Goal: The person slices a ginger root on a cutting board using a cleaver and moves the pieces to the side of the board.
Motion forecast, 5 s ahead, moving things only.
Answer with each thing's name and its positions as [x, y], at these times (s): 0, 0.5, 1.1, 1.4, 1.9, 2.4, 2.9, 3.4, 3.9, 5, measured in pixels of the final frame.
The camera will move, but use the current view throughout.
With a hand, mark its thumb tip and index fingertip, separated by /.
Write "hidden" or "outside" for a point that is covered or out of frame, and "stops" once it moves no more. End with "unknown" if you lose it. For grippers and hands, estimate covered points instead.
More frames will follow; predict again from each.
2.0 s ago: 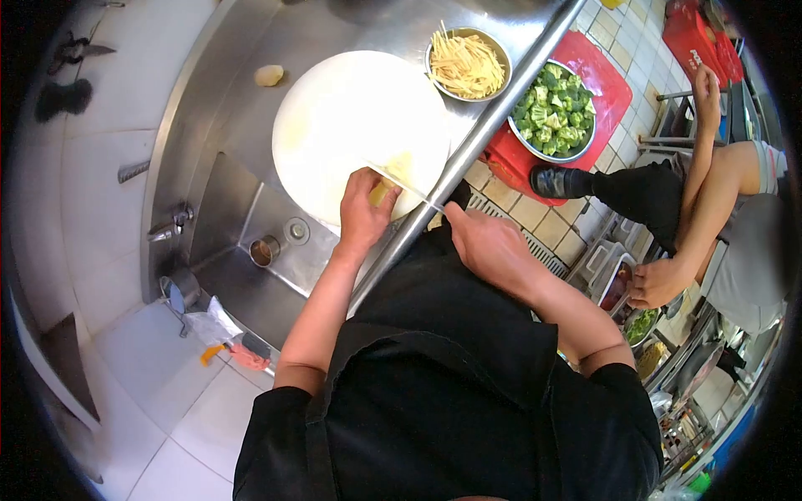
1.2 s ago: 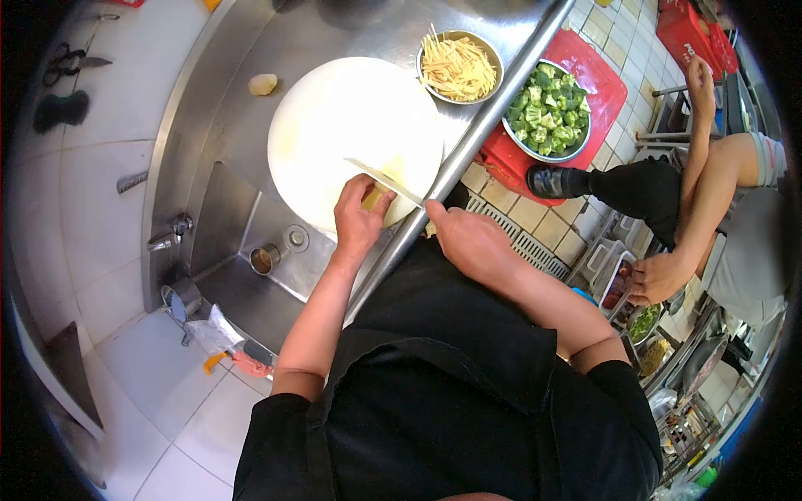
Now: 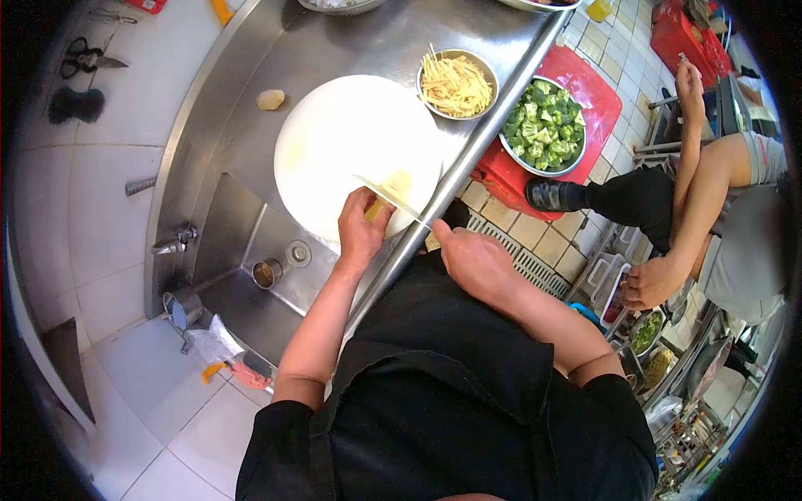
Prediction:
cleaver with wooden handle: [397, 203] [380, 182] [374, 179] [379, 178] [365, 122] [364, 134] [364, 134] [364, 134] [362, 132] [407, 204]
left hand: [391, 203]/[376, 187] [392, 202]/[377, 187] [379, 196]/[365, 181] [377, 202]/[357, 178] [361, 226]/[340, 208] [315, 235]/[302, 226] [307, 229]/[296, 222] [304, 237]/[293, 230] [351, 229]/[336, 213] [390, 202]/[374, 186]
right hand: [449, 241]/[445, 229] [430, 214]/[424, 206] [416, 208]/[417, 199] [419, 202]/[424, 192] [411, 143]/[401, 125] unknown

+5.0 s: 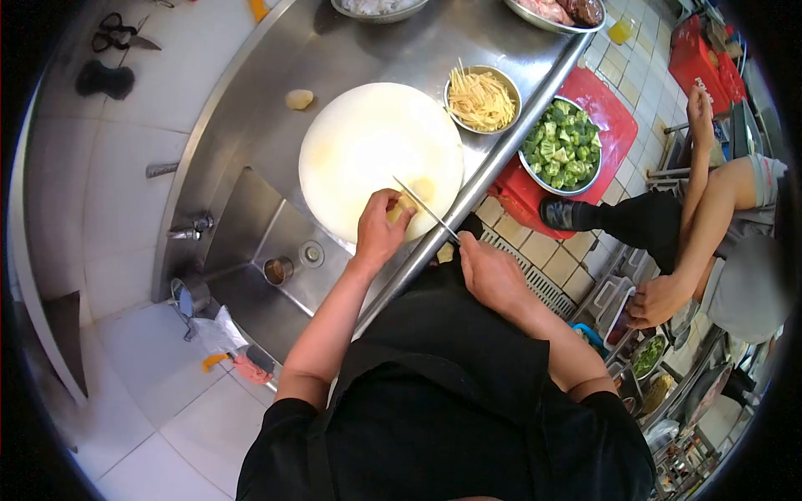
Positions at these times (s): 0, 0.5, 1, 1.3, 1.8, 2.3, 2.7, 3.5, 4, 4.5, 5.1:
cleaver with wooden handle: [429, 210] [426, 218] [419, 212] [413, 205] [399, 189] [428, 214] [427, 220] [418, 205] [429, 219] [422, 213] [424, 211]
right hand: [465, 250]/[466, 239] [467, 263]/[466, 245] [460, 254]/[463, 247] [458, 245]/[457, 237] [440, 221]/[436, 210] [465, 248]/[467, 239] [472, 259]/[472, 251] [457, 239]/[453, 228] [467, 256]/[468, 247] [463, 248]/[460, 236] [457, 245]/[463, 241]

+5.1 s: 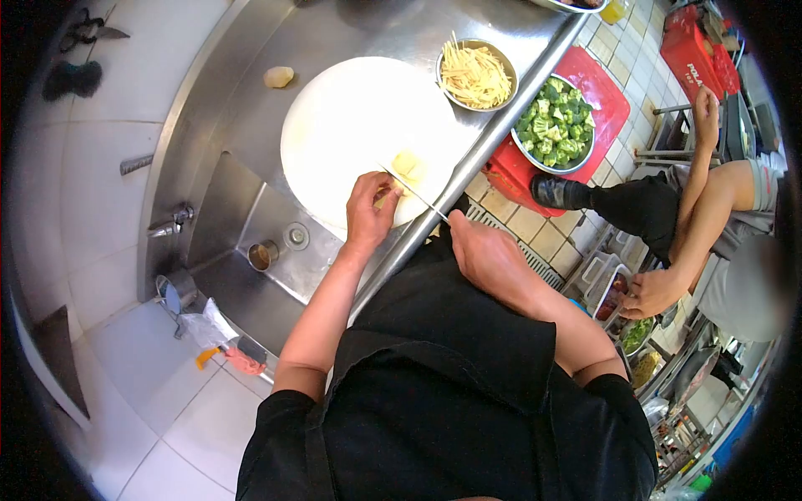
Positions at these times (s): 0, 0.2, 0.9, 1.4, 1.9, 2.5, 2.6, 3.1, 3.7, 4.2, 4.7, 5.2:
cleaver with wooden handle: [419, 195] [420, 198] [419, 197] [413, 193] [409, 191] [398, 168] [405, 169] [420, 200] [414, 189] [406, 183] [416, 195] [414, 196]
right hand: [455, 232]/[462, 228] [459, 235]/[464, 232] [455, 235]/[458, 228] [454, 234]/[460, 229] [447, 224]/[449, 218] [438, 202]/[440, 197] [446, 207]/[450, 204] [461, 241]/[465, 233] [455, 226]/[458, 221] [443, 217]/[446, 205] [457, 235]/[463, 229] [456, 231]/[460, 226]

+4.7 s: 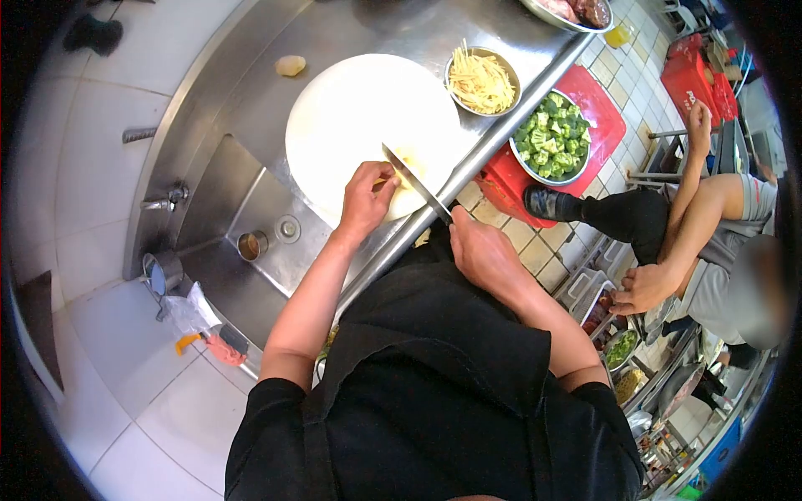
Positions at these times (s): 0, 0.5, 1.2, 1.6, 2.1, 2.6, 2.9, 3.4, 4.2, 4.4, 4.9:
cleaver with wooden handle: [419, 185] [416, 187] [403, 176] [401, 171] [413, 164] [412, 179] [410, 179] [438, 168] [432, 204] [439, 217] [474, 198]
peeled ginger chunk: [390, 182] [389, 181] [385, 179] [392, 182] [391, 180] [388, 181] [391, 181] [389, 186] [381, 191] [374, 188] hidden
left hand: [397, 177]/[392, 166] [397, 176]/[392, 167] [391, 173]/[386, 162] [398, 176]/[393, 168] [395, 176]/[389, 170] [395, 176]/[391, 168] [395, 177]/[391, 168] [402, 181]/[389, 167] [391, 199]/[370, 179] [381, 192]/[363, 174] [402, 184]/[400, 165]
right hand: [456, 227]/[462, 222] [454, 224]/[458, 219] [441, 207]/[444, 200] [442, 207]/[439, 199] [445, 201]/[451, 193] [449, 214]/[454, 211] [449, 215]/[452, 210] [465, 209]/[473, 203] [465, 238]/[474, 234] [475, 250]/[482, 246] [497, 238]/[503, 234]

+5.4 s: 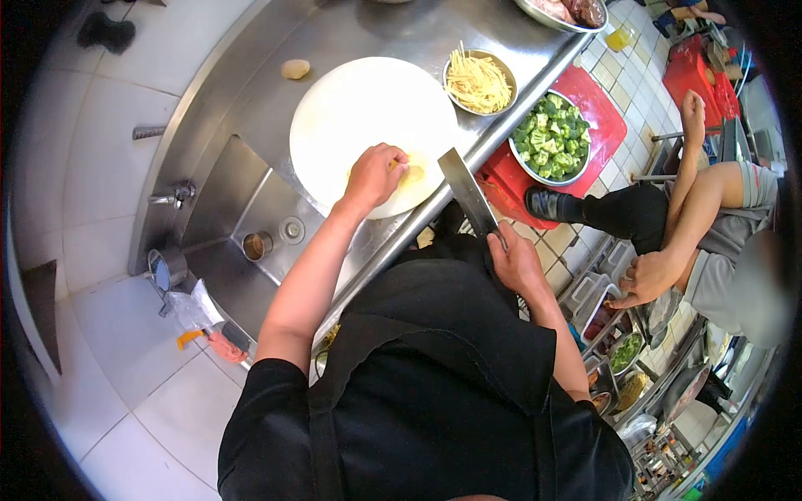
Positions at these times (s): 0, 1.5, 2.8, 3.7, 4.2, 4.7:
cleaver with wooden handle: [470, 195] [474, 199] [462, 187] [463, 188] [465, 179] [434, 177]
pile of thin ginger slices: [407, 170] [401, 162] [406, 162] [407, 153] [407, 143] [407, 143]
left hand: [403, 164]/[400, 160] [395, 155]/[395, 145] [407, 169]/[409, 137] [412, 161]/[406, 131] [389, 151]/[374, 125] [378, 186]/[368, 165]
right hand: [491, 234]/[499, 233] [494, 236]/[501, 233] [482, 223]/[489, 222] [484, 222]/[490, 221] [484, 213]/[489, 214] [464, 207]/[470, 204]

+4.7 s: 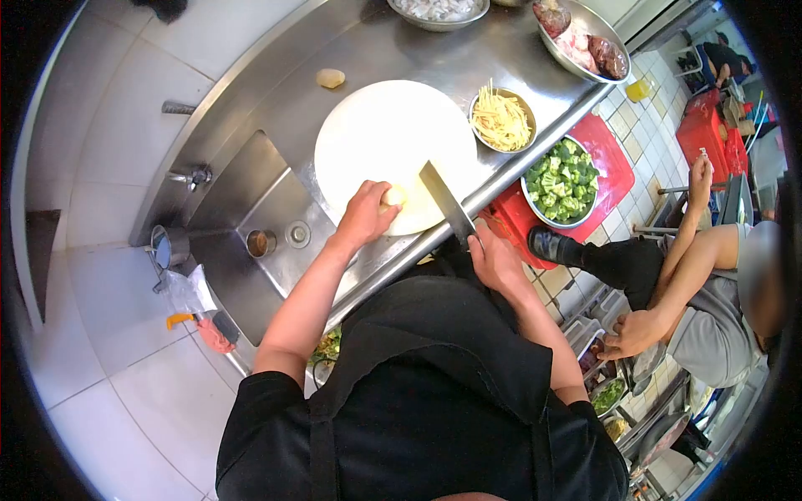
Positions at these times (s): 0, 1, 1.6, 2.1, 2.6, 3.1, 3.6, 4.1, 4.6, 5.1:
cleaver with wooden handle: [449, 204] [427, 212] [419, 209] [419, 207] [406, 194] [419, 200] [420, 210] [408, 193] [421, 190] [419, 207]
left hand: [394, 204]/[387, 183] [403, 207]/[399, 193] stops
right hand: [473, 236]/[479, 234] [450, 248]/[456, 244] [448, 247]/[454, 245] [448, 248]/[454, 245] [436, 230]/[439, 225] [448, 239]/[452, 236] [450, 248]/[453, 247] [437, 230]/[439, 228] [447, 231]/[452, 230] [449, 247]/[453, 244]

